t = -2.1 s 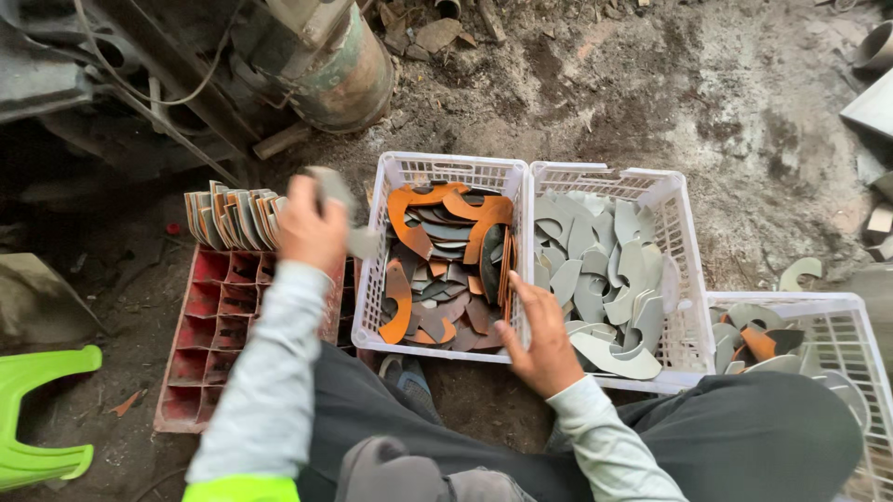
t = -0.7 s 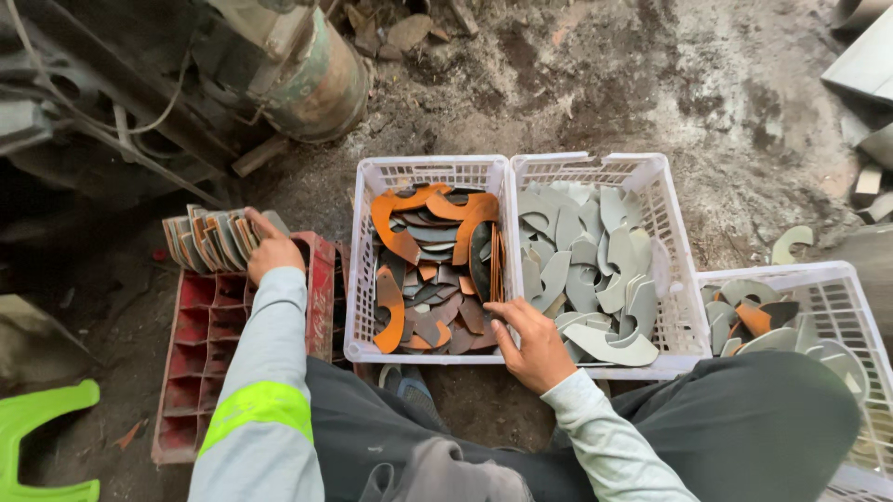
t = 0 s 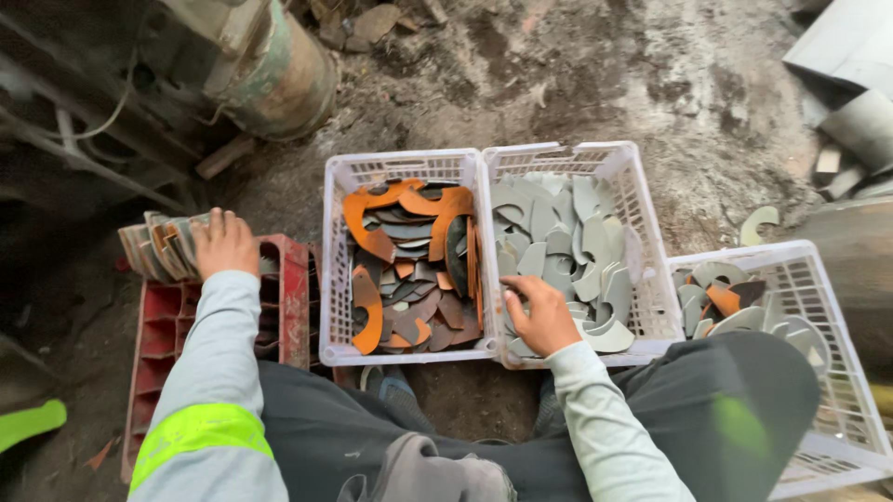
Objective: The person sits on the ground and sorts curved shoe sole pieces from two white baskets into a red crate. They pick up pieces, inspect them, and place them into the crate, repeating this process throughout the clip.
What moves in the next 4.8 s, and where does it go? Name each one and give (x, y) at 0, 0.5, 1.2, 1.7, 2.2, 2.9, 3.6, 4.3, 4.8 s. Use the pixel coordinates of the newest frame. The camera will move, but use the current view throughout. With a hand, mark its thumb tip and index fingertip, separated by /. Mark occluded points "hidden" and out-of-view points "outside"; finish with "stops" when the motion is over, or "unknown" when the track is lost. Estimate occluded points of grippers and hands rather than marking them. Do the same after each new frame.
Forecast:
stack of grey and orange sole pieces: hidden hidden (526, 261) (546, 249) (466, 309) (456, 284) (464, 299) (485, 289) (488, 286)
left hand: (244, 232)/(236, 216) (333, 245)/(310, 210) (377, 276)/(369, 253) (402, 282)/(395, 258) (433, 278)/(438, 269) (446, 286)/(433, 257) (386, 264)/(383, 255) (440, 286)/(433, 278) (471, 310)/(468, 292)
right hand: (510, 296)/(505, 281) (500, 317)/(518, 304) (518, 281)/(538, 284) (528, 264)/(542, 255) (475, 323)/(474, 306) (474, 312)/(463, 284) (481, 325)/(469, 295) (508, 295)/(498, 275) (524, 291)/(523, 280)

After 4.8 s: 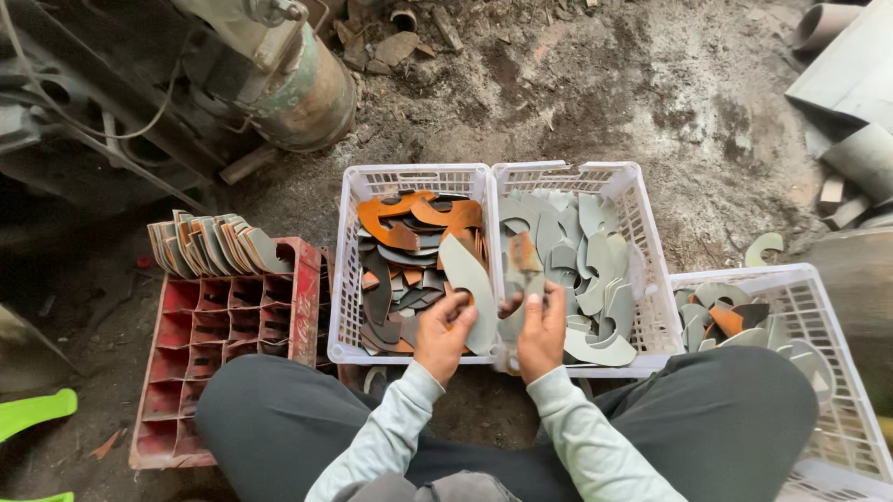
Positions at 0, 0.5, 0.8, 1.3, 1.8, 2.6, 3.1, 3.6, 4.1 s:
stack of grey and orange sole pieces: (495, 290) (469, 287) (442, 299) (442, 302) (440, 311) (339, 249) (249, 210) (260, 232) hidden
left hand: (478, 313)/(475, 296) (464, 300)/(446, 272) (425, 279)/(426, 262) (429, 279)/(431, 254) (421, 276)/(425, 255) (328, 243)/(326, 237) (255, 222)/(242, 212) (278, 248)/(230, 209) (279, 244)/(259, 199)
right hand: (530, 297)/(529, 286) (486, 312)/(483, 286) (458, 337)/(453, 295) (456, 338)/(450, 295) (454, 372)/(447, 311) (450, 342)/(469, 274) (467, 327)/(468, 285) (471, 325)/(468, 291) (518, 293)/(518, 275)

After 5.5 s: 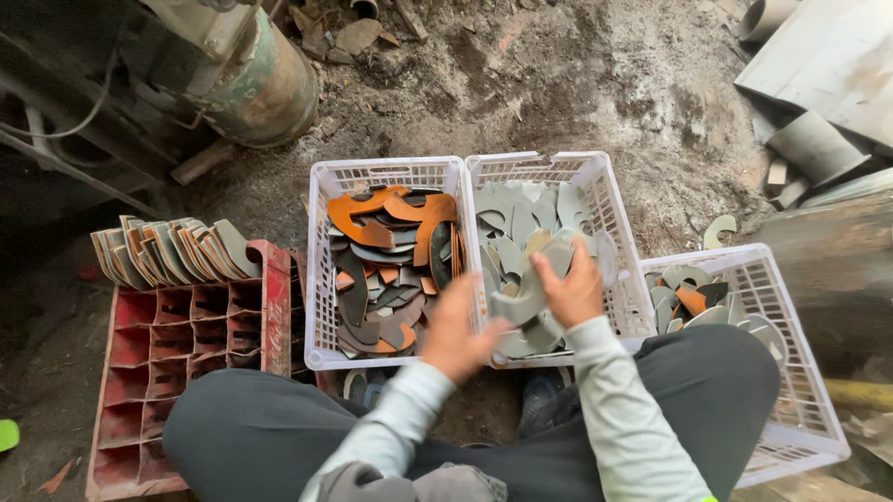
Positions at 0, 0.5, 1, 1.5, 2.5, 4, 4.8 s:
stack of grey and orange sole pieces: (537, 279) (498, 298) (481, 276) (483, 283) (486, 290) (480, 274) (506, 269)
left hand: (502, 324)/(478, 278) (490, 314)/(499, 310) (461, 294)/(480, 294) (488, 317)/(483, 295) (455, 278)/(462, 279) (356, 290)/(341, 271) (437, 311)/(437, 320)
right hand: (533, 258)/(564, 244) (503, 306)/(514, 284) (558, 276)/(569, 259) (492, 301)/(488, 298) (524, 277)/(518, 291) (506, 289)/(493, 284) (523, 283)/(518, 283)

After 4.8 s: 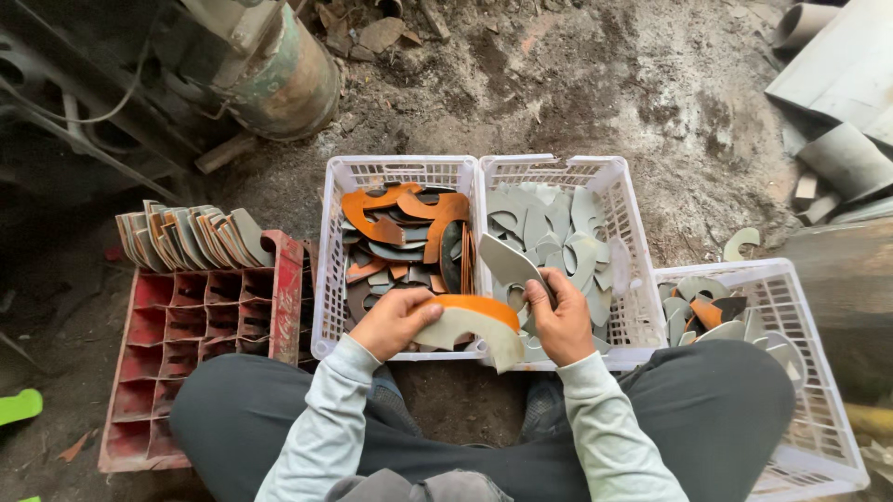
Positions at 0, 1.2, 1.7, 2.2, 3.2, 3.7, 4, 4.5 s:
stack of grey and orange sole pieces: (512, 269) (462, 304) (464, 306) (489, 297) (629, 245) (501, 262) (466, 279) (444, 287)
left hand: (441, 309)/(442, 318) (465, 300)/(435, 252) (454, 295)/(446, 252) (436, 274)/(431, 253) (539, 273)/(528, 263) (493, 253)/(484, 246) (457, 265)/(470, 268) (425, 267)/(432, 248)
right hand: (528, 284)/(524, 284) (480, 314)/(462, 293) (491, 302)/(465, 288) (514, 293)/(499, 289) (640, 253)/(618, 248) (519, 284)/(514, 263) (484, 300)/(466, 288) (468, 316)/(457, 283)

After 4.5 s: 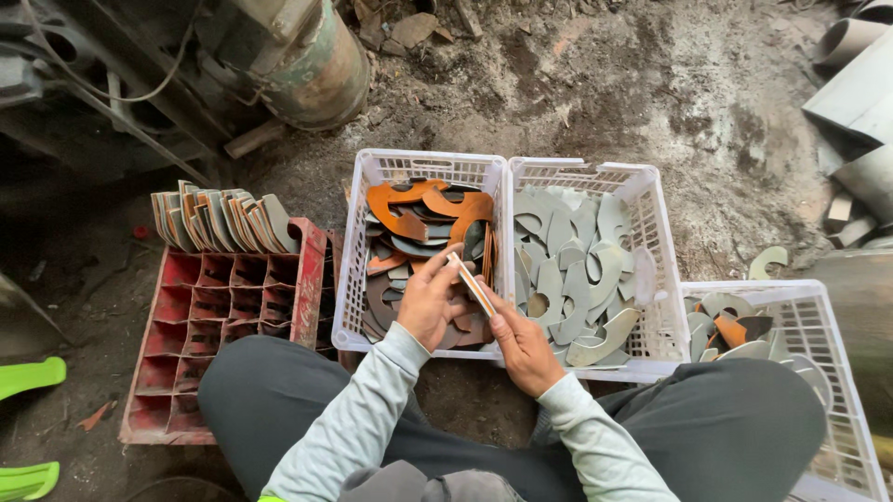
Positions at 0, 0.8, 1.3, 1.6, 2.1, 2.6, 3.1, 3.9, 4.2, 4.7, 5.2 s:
stack of grey and orange sole pieces: (473, 287) (463, 285) (272, 187) (275, 197) (280, 205) (284, 211) (284, 201) (292, 210) stops
stack of grey and orange sole pieces: hidden hidden hidden hidden hidden hidden hidden (567, 286) (566, 278) (496, 310) (488, 302)
left hand: (451, 265)/(459, 247) (458, 286)/(458, 284) (272, 193)/(261, 185) (275, 203)/(262, 193) (291, 223)/(259, 171) (292, 222)/(264, 179) (299, 216)/(244, 181) (454, 294)/(447, 271) (467, 304)/(462, 280) (474, 277)/(493, 263) (466, 272)/(481, 260)
right hand: (494, 319)/(483, 284) (472, 330)/(476, 291) (503, 309)/(521, 267) (501, 309)/(508, 276) (505, 310)/(506, 285) (517, 311)/(516, 289) (569, 289)/(571, 276) (558, 306)/(594, 287) (556, 296)/(584, 282) (497, 346)/(505, 303) (504, 340)/(502, 306)

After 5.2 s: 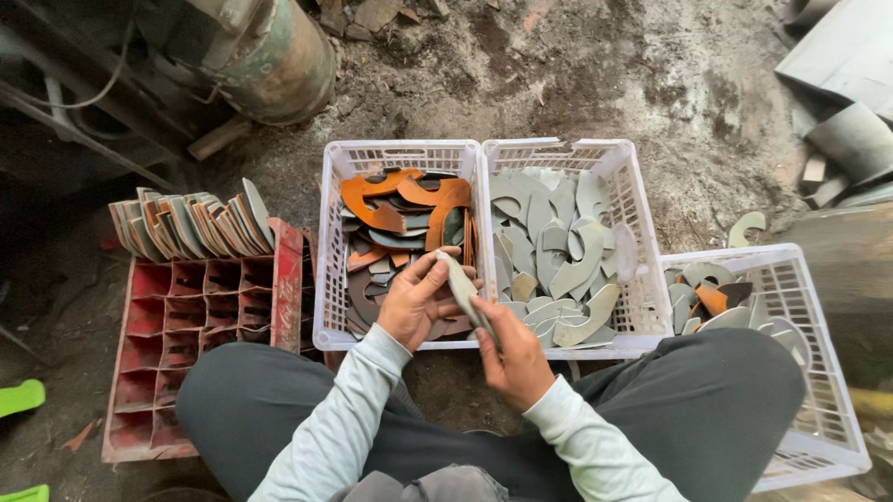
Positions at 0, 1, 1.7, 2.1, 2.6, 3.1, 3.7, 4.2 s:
stack of grey and orange sole pieces: (465, 293) (552, 249) (516, 262) (514, 268) (506, 271) (468, 290) (458, 290) (454, 299)
dark brown curved sole piece: hidden hidden (410, 292) (443, 279) hidden hidden hidden hidden
left hand: (441, 263)/(457, 250) (400, 306)/(406, 290) (409, 239)/(413, 241) (402, 260)/(401, 269) (489, 331)/(473, 311) (441, 274)/(446, 271) (443, 274)/(450, 255) (424, 268)/(438, 250)
right hand: (482, 330)/(477, 296) (582, 275)/(564, 257) (543, 279)/(528, 281) (538, 281)/(524, 285) (531, 283)/(523, 274) (481, 315)/(486, 302) (473, 323)/(466, 286) (462, 343)/(457, 292)

